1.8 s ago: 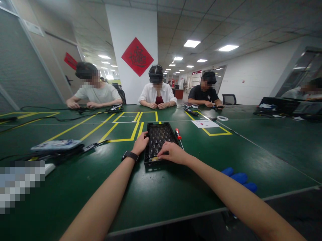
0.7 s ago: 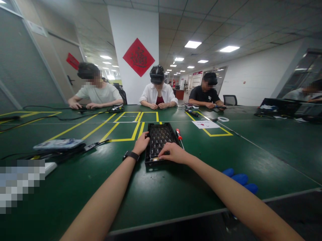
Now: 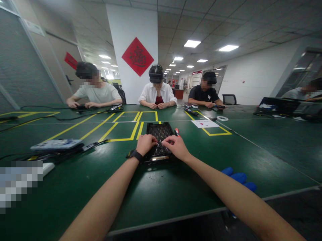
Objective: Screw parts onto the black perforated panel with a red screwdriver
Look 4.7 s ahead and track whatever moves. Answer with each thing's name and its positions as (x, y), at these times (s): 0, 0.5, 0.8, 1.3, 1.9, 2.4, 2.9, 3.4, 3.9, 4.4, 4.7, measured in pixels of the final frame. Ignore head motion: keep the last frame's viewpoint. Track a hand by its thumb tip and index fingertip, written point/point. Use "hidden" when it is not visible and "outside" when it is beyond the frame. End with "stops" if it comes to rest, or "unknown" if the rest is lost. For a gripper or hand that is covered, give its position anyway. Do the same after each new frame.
red and black screwdriver: (177, 133) (177, 133) (177, 133) (177, 133) (177, 133) (177, 133) (177, 133) (178, 134) (179, 136) (179, 120) (171, 126)
left hand: (157, 143)/(157, 142) (158, 140)/(158, 141) (159, 141)/(161, 140) (160, 142)/(160, 136) (148, 142)/(150, 132) (149, 142)/(150, 133) (151, 140)/(151, 133) (149, 141)/(150, 134) (148, 141)/(150, 137) (151, 140)/(154, 138) (151, 143)/(154, 139)
right hand: (163, 142)/(163, 144) (164, 143)/(164, 145) (163, 141)/(162, 142) (162, 147)/(162, 145) (153, 153)/(153, 154) (153, 155)/(153, 157) (153, 155)/(154, 157) (171, 132)/(170, 132) (182, 141)/(183, 139) (175, 128)/(172, 130) (166, 137)/(165, 135)

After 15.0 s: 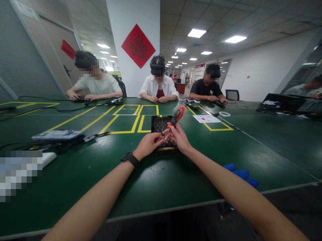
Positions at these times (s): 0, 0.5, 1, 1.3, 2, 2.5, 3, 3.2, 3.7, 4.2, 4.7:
red and black screwdriver: (174, 121) (174, 121) (174, 121) (174, 121) (175, 122) (177, 123) (174, 121) (176, 123) (186, 119) (187, 125) (188, 125)
left hand: (165, 141)/(163, 142) (164, 140)/(165, 141) (164, 140)/(162, 141) (165, 140)/(163, 141) (166, 143)/(163, 141) (167, 142)/(163, 141) (166, 141)/(165, 138) (166, 142)/(163, 141) (154, 136)/(154, 129) (152, 138)/(155, 134) (152, 137)/(156, 136)
right hand: (172, 127)/(169, 124) (173, 127)/(169, 123) (174, 126)/(169, 123) (174, 127)/(169, 123) (174, 126)/(170, 123) (176, 125)/(172, 122) (174, 126)/(171, 123) (174, 126)/(172, 125) (183, 120)/(181, 120) (185, 123)/(185, 128) (187, 123)/(187, 128)

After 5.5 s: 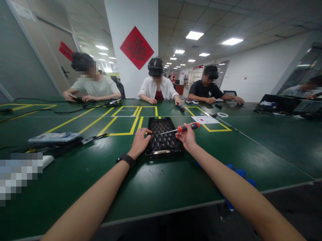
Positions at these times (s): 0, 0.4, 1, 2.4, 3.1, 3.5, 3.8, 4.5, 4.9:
left hand: (149, 136)/(152, 133) (159, 138)/(160, 136) (158, 137)/(162, 134) (158, 139)/(162, 134) (163, 138)/(165, 145) stops

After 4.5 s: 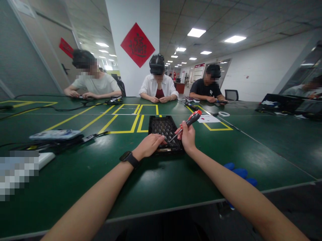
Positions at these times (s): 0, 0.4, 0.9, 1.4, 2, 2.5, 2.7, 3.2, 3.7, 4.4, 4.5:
red and black screwdriver: (187, 124) (186, 124) (187, 123) (181, 120) (177, 117) stops
left hand: (164, 136)/(167, 145) (164, 137)/(167, 145) (167, 139)/(167, 138) (169, 142)/(169, 141) stops
right hand: (184, 122)/(181, 125) (185, 122)/(181, 126) (184, 122)/(180, 125) (179, 124)/(175, 122) (177, 125)/(174, 122) (177, 125)/(174, 121) (179, 124)/(173, 120) stops

